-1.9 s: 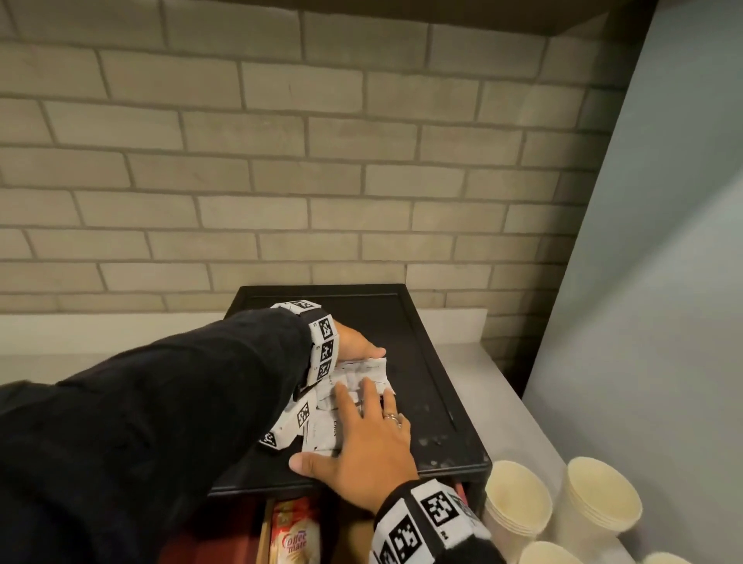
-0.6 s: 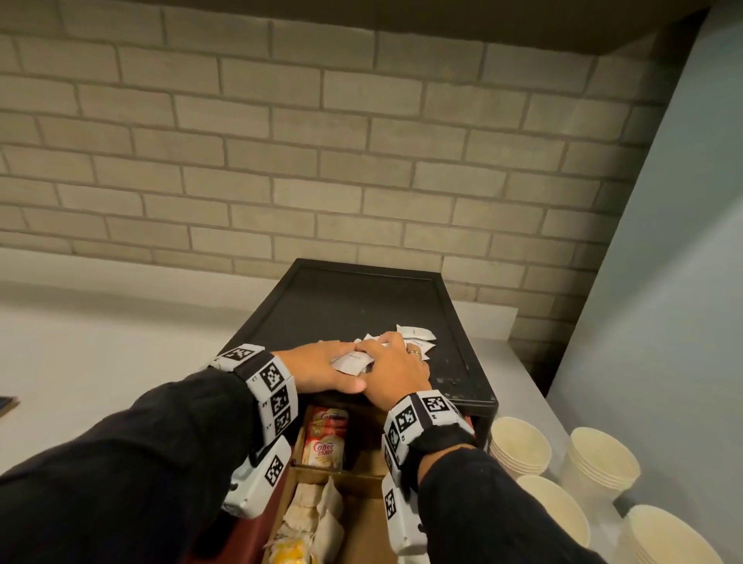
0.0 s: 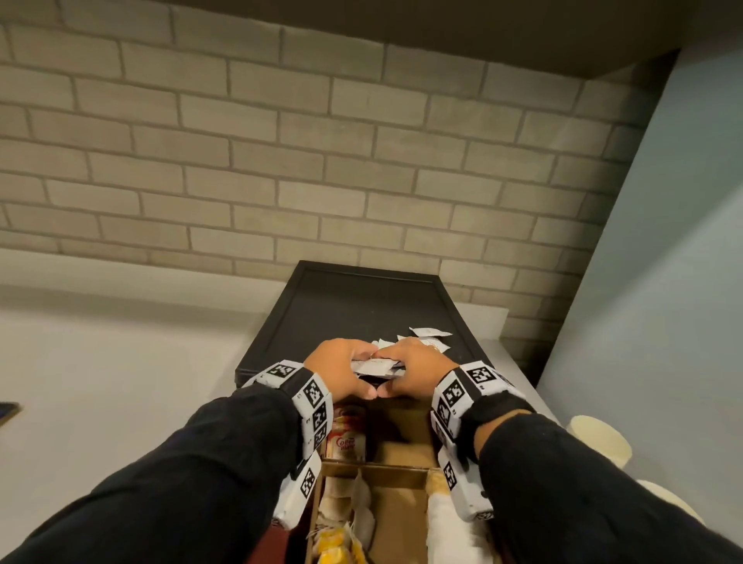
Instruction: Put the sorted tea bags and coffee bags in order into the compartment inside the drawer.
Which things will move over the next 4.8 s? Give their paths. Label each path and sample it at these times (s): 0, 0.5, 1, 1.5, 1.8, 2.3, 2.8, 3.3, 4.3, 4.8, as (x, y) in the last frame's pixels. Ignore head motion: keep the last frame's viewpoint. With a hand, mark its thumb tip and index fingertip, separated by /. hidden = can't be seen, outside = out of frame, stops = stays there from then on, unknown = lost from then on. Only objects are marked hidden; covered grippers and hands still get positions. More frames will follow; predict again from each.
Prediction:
bunch of white sachets: (377, 367) (409, 326) (420, 398) (419, 431) (421, 428) (418, 433) (426, 424) (399, 441) (401, 440) (390, 446)
left hand: (374, 393)/(380, 353) (332, 344)/(344, 342) (369, 395)/(376, 389) (355, 422)/(362, 425) (379, 440)/(378, 439) (393, 426)/(408, 443) (370, 463)/(370, 431) (379, 441)/(400, 472) (390, 452)/(385, 420) (391, 427)/(402, 439)
right hand: (375, 394)/(368, 371) (417, 329)/(408, 320) (433, 394)/(444, 377) (429, 419)/(435, 408) (430, 416)/(433, 398) (424, 418)/(423, 406) (431, 414)/(442, 391) (403, 438)/(402, 419) (408, 446)/(411, 427) (386, 455)/(385, 431)

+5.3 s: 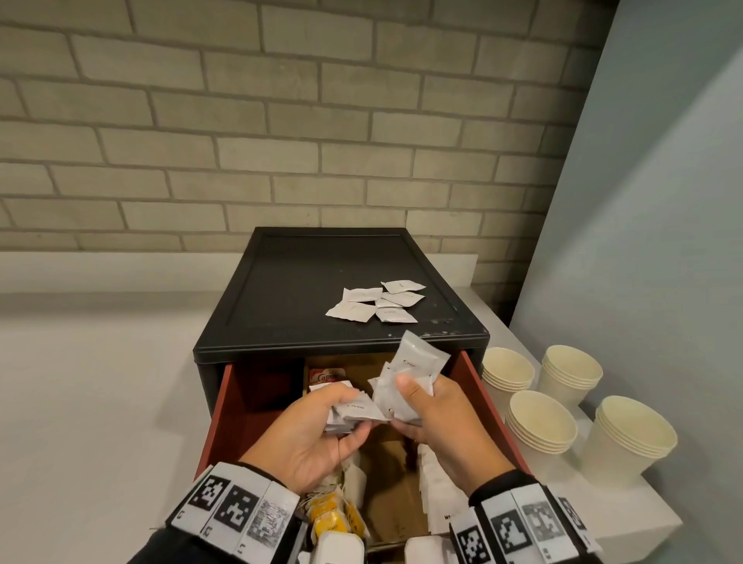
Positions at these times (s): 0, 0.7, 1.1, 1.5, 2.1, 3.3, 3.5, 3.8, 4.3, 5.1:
bunch of white sachets: (387, 393) (389, 397) (381, 412) (377, 442) (377, 401) (375, 389) (381, 416) (374, 428) (374, 411) (370, 406)
left hand: (365, 395)/(366, 388) (351, 401)/(347, 361) (355, 406)/(353, 366) (392, 428)/(385, 388) (365, 410)/(363, 372) (380, 405)/(373, 374) (382, 439)/(381, 404) (377, 428)/(373, 394) (384, 404)/(378, 386) (384, 403)/(382, 384)
right hand: (395, 372)/(387, 364) (395, 386)/(391, 374) (382, 421)/(375, 409) (365, 452)/(360, 448) (382, 404)/(381, 378) (392, 384)/(402, 340) (392, 443)/(380, 394) (377, 476)/(363, 396) (360, 422)/(374, 393) (375, 389)/(382, 378)

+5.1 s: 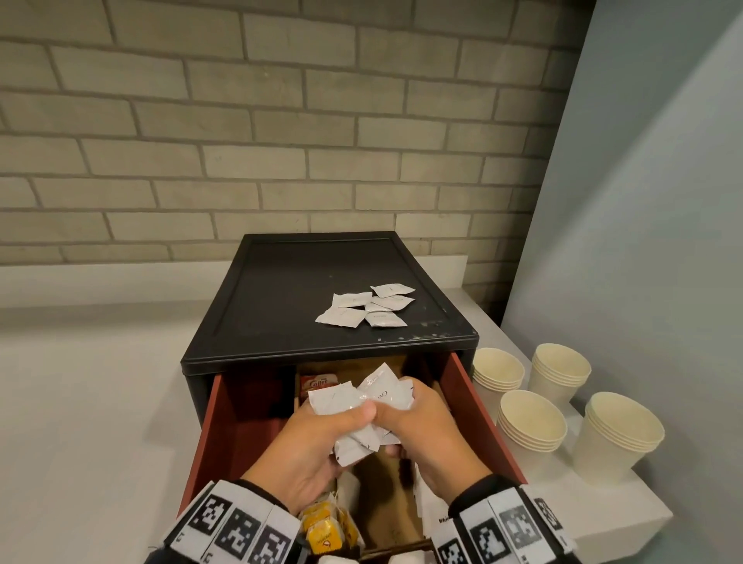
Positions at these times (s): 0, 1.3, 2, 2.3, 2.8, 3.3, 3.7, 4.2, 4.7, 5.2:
bunch of white sachets: (361, 412) (370, 406) (359, 410) (352, 401) (346, 408) (357, 440) (352, 420) (347, 403) (346, 411) (354, 415)
left hand: (375, 408)/(373, 389) (413, 444)/(377, 381) (371, 407)/(367, 377) (363, 410)/(358, 371) (357, 382)/(354, 375) (390, 435)/(390, 419) (358, 419)/(358, 386) (350, 396)/(341, 362) (374, 396)/(361, 369) (365, 381)/(358, 383)
right hand: (365, 395)/(373, 383) (391, 373)/(367, 386) (370, 402)/(379, 351) (376, 384)/(355, 368) (400, 378)/(387, 378) (369, 409)/(366, 393) (395, 370)/(400, 379) (384, 387)/(381, 371) (360, 401)/(363, 380) (338, 427)/(361, 353)

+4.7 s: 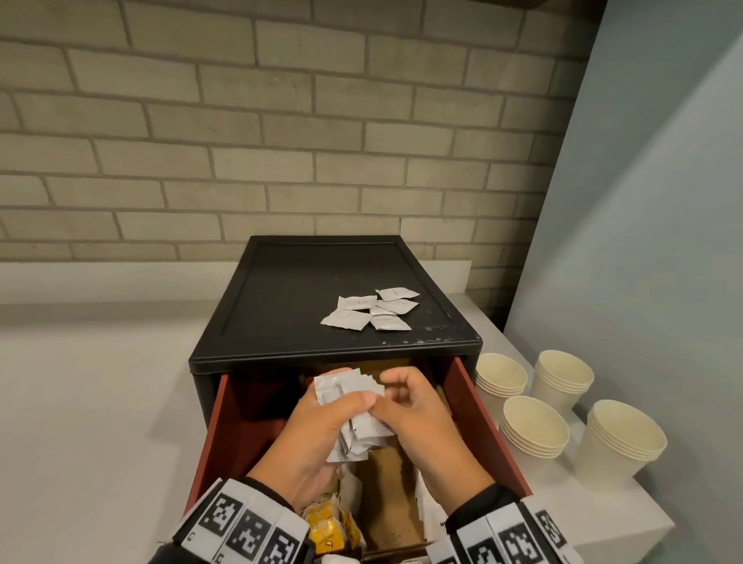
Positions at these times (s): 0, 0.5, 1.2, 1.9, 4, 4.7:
bunch of white sachets: (351, 413) (359, 417) (358, 423) (375, 410) (419, 377) (422, 388)
left hand: (379, 399)/(366, 371) (369, 383)/(362, 385) (359, 373)/(396, 377) (354, 366)/(408, 400) (401, 385)/(393, 389) (404, 389)/(404, 391)
right hand: (364, 403)/(367, 383) (342, 429)/(366, 355) (313, 498)/(340, 338) (330, 450)/(345, 368) (473, 400)/(461, 376) (467, 398)/(463, 373)

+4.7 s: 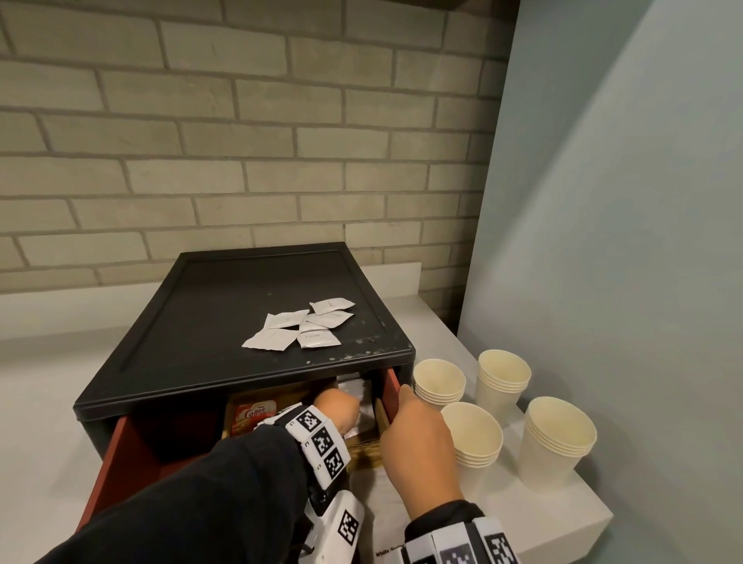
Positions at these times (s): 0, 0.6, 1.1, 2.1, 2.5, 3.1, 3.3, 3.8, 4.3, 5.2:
small bunch of white sachets: (301, 326) (301, 326) (301, 326) (301, 326) (319, 325) (314, 341) (316, 340) (311, 338) (275, 356) (322, 400)
left hand: (344, 406)/(346, 407) (350, 376)/(353, 381) (322, 382)/(308, 380) (340, 355)/(346, 358) (300, 328)/(300, 334) (275, 376)/(304, 335) (281, 356)/(296, 349) (242, 322)/(245, 331) (253, 356)/(262, 341) (300, 404)/(311, 394)
right hand: (398, 413)/(395, 386) (395, 417)/(397, 387) (391, 416)/(397, 383) (382, 392)/(384, 359) (316, 321)/(315, 278) (309, 337)/(314, 330) (315, 331)/(319, 325) (284, 357)/(306, 320) (317, 363)/(304, 349) (316, 413)/(324, 375)

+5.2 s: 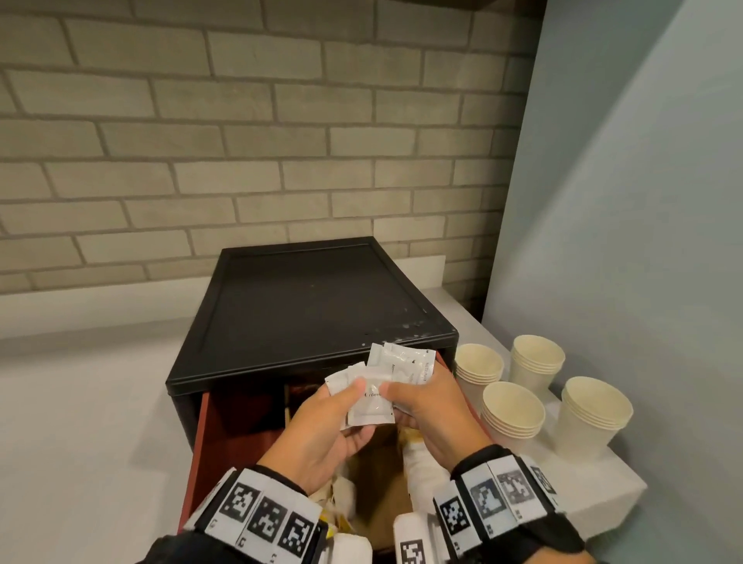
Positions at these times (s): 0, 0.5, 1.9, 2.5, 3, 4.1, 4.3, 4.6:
small bunch of white sachets: (381, 377) (384, 379) (431, 351) (407, 363) (392, 374) (380, 382) (367, 384) (361, 393)
left hand: (363, 380)/(369, 372) (370, 395)/(369, 373) (348, 378)/(346, 371) (361, 387)/(354, 397) (379, 390)/(378, 376) (333, 347)/(390, 377) (340, 348)/(391, 374) (349, 368)/(381, 378)
right hand: (378, 387)/(385, 354) (381, 388)/(389, 357) (434, 349)/(450, 330) (408, 357)/(429, 338) (383, 373)/(396, 344) (384, 377)/(384, 356) (370, 383)/(365, 366) (365, 375)/(354, 376)

